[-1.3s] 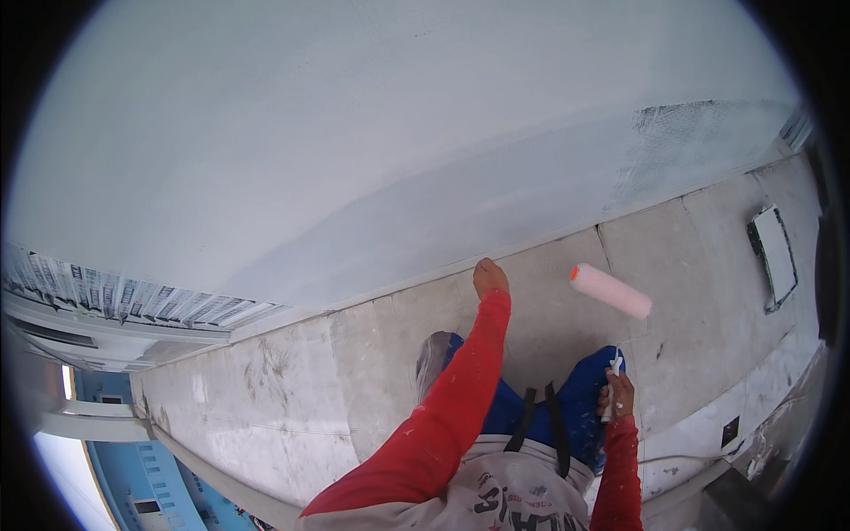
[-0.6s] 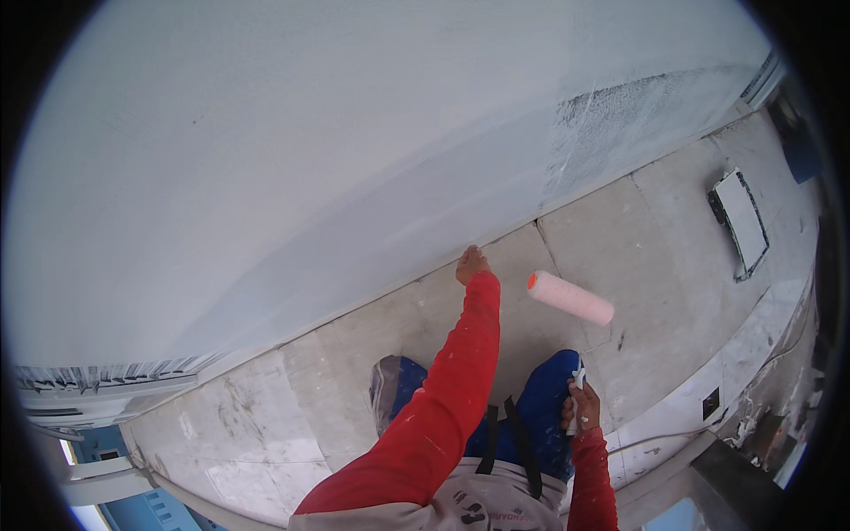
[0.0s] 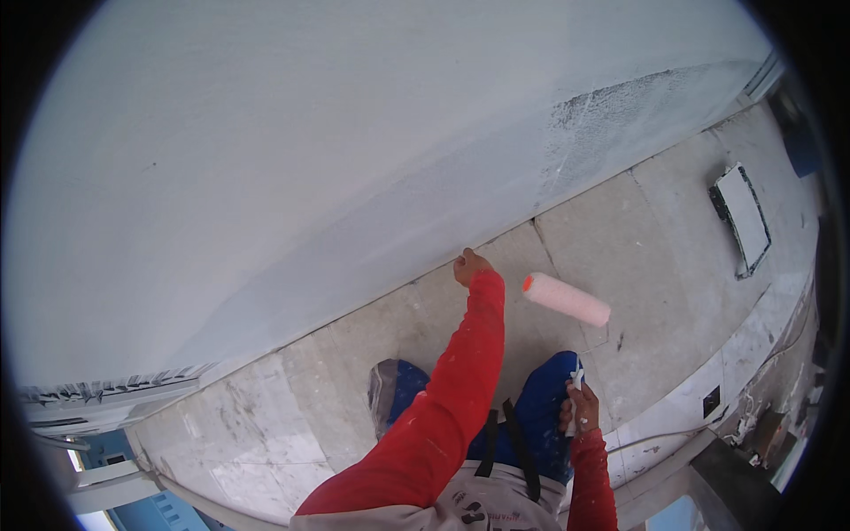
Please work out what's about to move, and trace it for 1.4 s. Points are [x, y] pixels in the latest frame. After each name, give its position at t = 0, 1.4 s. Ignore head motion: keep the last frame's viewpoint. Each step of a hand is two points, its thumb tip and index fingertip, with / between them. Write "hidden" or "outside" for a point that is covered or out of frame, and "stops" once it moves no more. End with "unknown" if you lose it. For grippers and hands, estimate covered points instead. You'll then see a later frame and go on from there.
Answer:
pink paint roller with white handle: [567, 300] [500, 169]
left hand: [467, 251]/[476, 255] [481, 445]/[443, 410]
right hand: [573, 387]/[571, 384] [589, 328]/[576, 308]

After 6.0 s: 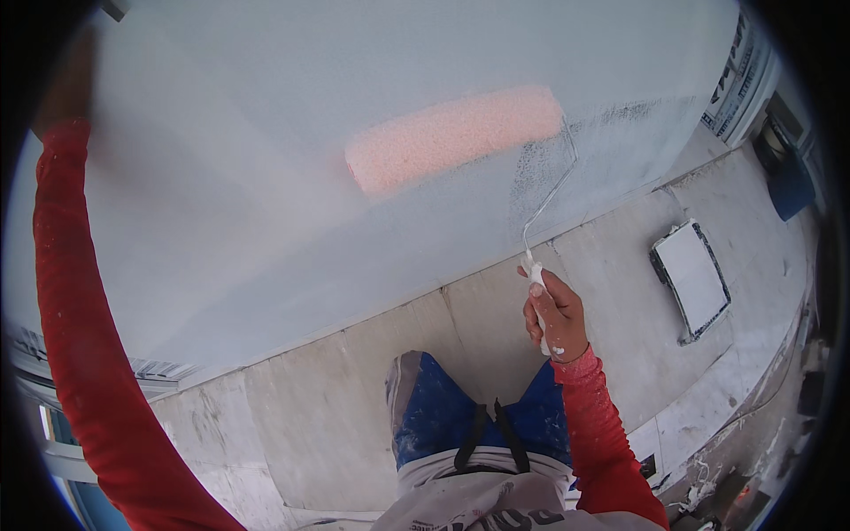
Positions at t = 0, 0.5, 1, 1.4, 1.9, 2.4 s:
pink paint roller with white handle: [454, 137] [488, 248] [498, 272] [534, 275] [546, 277] [548, 278]
right hand: [533, 286]/[519, 273] [532, 325]/[529, 319] [539, 333]/[539, 336] [561, 361]/[561, 355] [569, 359]/[568, 354] [570, 358]/[569, 354]

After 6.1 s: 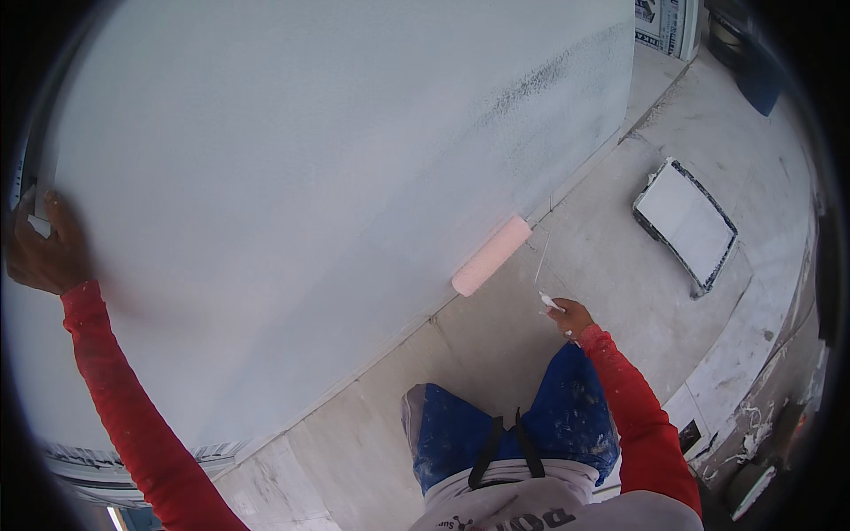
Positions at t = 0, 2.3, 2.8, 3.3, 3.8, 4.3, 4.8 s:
pink paint roller with white handle: [491, 256] [512, 223] [433, 128] [517, 227] [512, 203] [475, 125] [540, 216]
right hand: [545, 310]/[547, 308] [575, 274]/[574, 273] [567, 239]/[556, 220] [576, 279]/[574, 275] [588, 266]/[579, 265] [597, 220]/[581, 210] [593, 260]/[589, 265]

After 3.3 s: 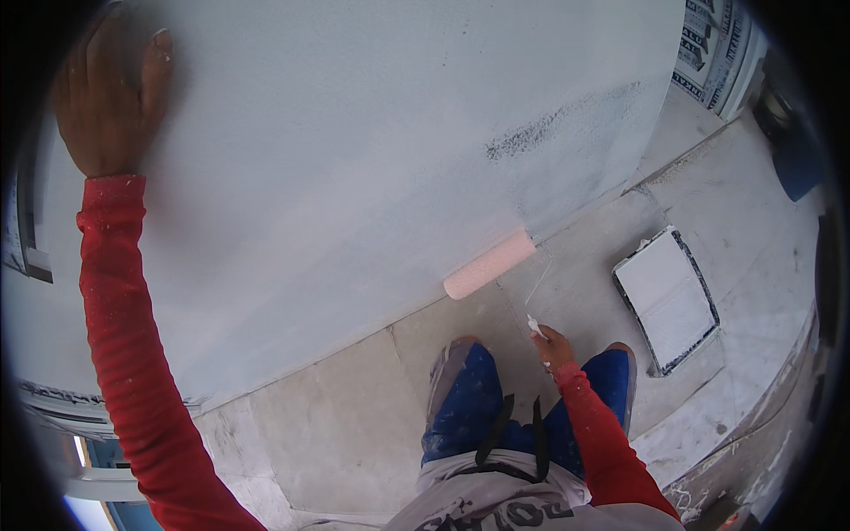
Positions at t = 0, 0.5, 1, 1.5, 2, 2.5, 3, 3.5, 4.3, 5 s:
pink paint roller with white handle: [490, 264] [485, 245] [450, 171] [517, 257] [504, 175] [519, 215] [540, 237] [524, 72] [568, 219] [581, 170]
left hand: [154, 32]/[129, 12] [172, 30]/[149, 3] unknown
right hand: [532, 332]/[535, 324] [543, 329]/[537, 323] [548, 304]/[540, 285] [557, 317]/[554, 318] [580, 294]/[565, 282] [579, 302]/[573, 296] [583, 300]/[576, 299] [618, 236]/[602, 222] [612, 281]/[604, 280] [642, 261]/[632, 256]

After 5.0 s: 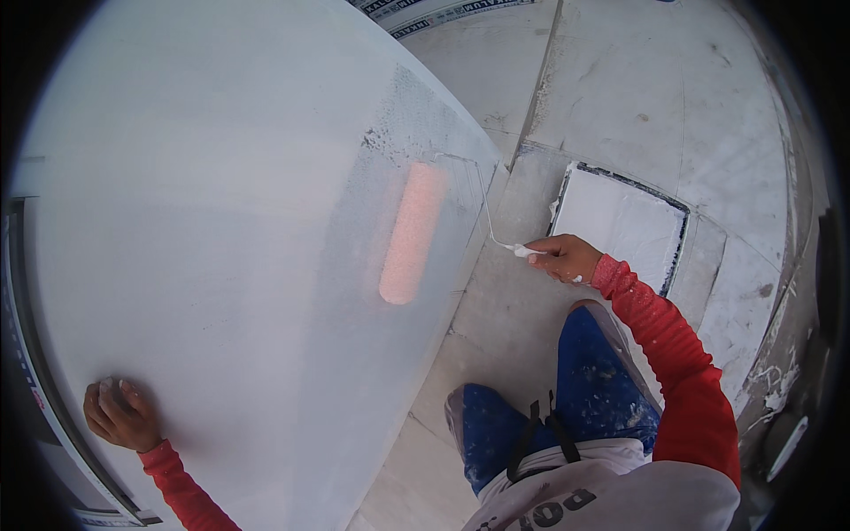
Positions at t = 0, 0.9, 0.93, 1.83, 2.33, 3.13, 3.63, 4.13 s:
pink paint roller with white handle: [413, 232] [368, 181] [354, 170] [467, 207] [355, 119] [466, 175] [422, 136] [500, 187]
right hand: [530, 260]/[525, 253] [520, 208]/[510, 214] [515, 203]/[504, 206] [554, 221]/[553, 226] [524, 147]/[511, 155] [566, 185]/[565, 194] [554, 151]/[546, 157] [560, 192]/[565, 199]

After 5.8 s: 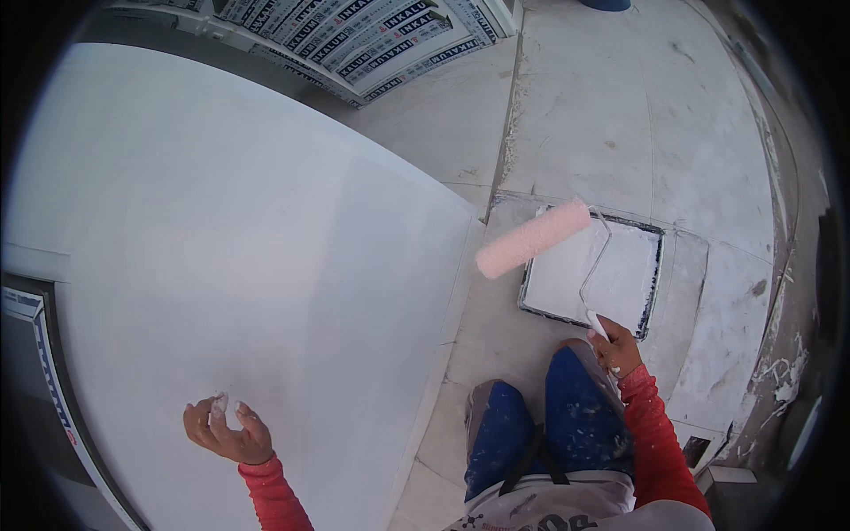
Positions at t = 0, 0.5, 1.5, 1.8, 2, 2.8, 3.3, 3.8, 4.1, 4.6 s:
pink paint roller with white handle: [534, 239] [590, 254] [564, 243] [488, 233] [473, 234] [422, 216] [491, 237] [511, 291] [487, 341] [463, 390]
left hand: [228, 404]/[218, 397] [448, 239]/[446, 237] [481, 339]/[481, 329] [446, 488]/[445, 480] [457, 507]/[455, 503] [470, 500]/[474, 496] [486, 478]/[493, 475] [497, 477]/[501, 480] [514, 490]/[490, 479] [480, 493]/[477, 487]
right hand: [588, 335]/[589, 318] [590, 371]/[597, 351] [602, 343]/[607, 324] [557, 259]/[560, 258] [534, 239]/[539, 240] [530, 226]/[528, 221] [553, 261]/[557, 260] [589, 348]/[587, 342] [564, 383]/[564, 375] [545, 425]/[546, 418]

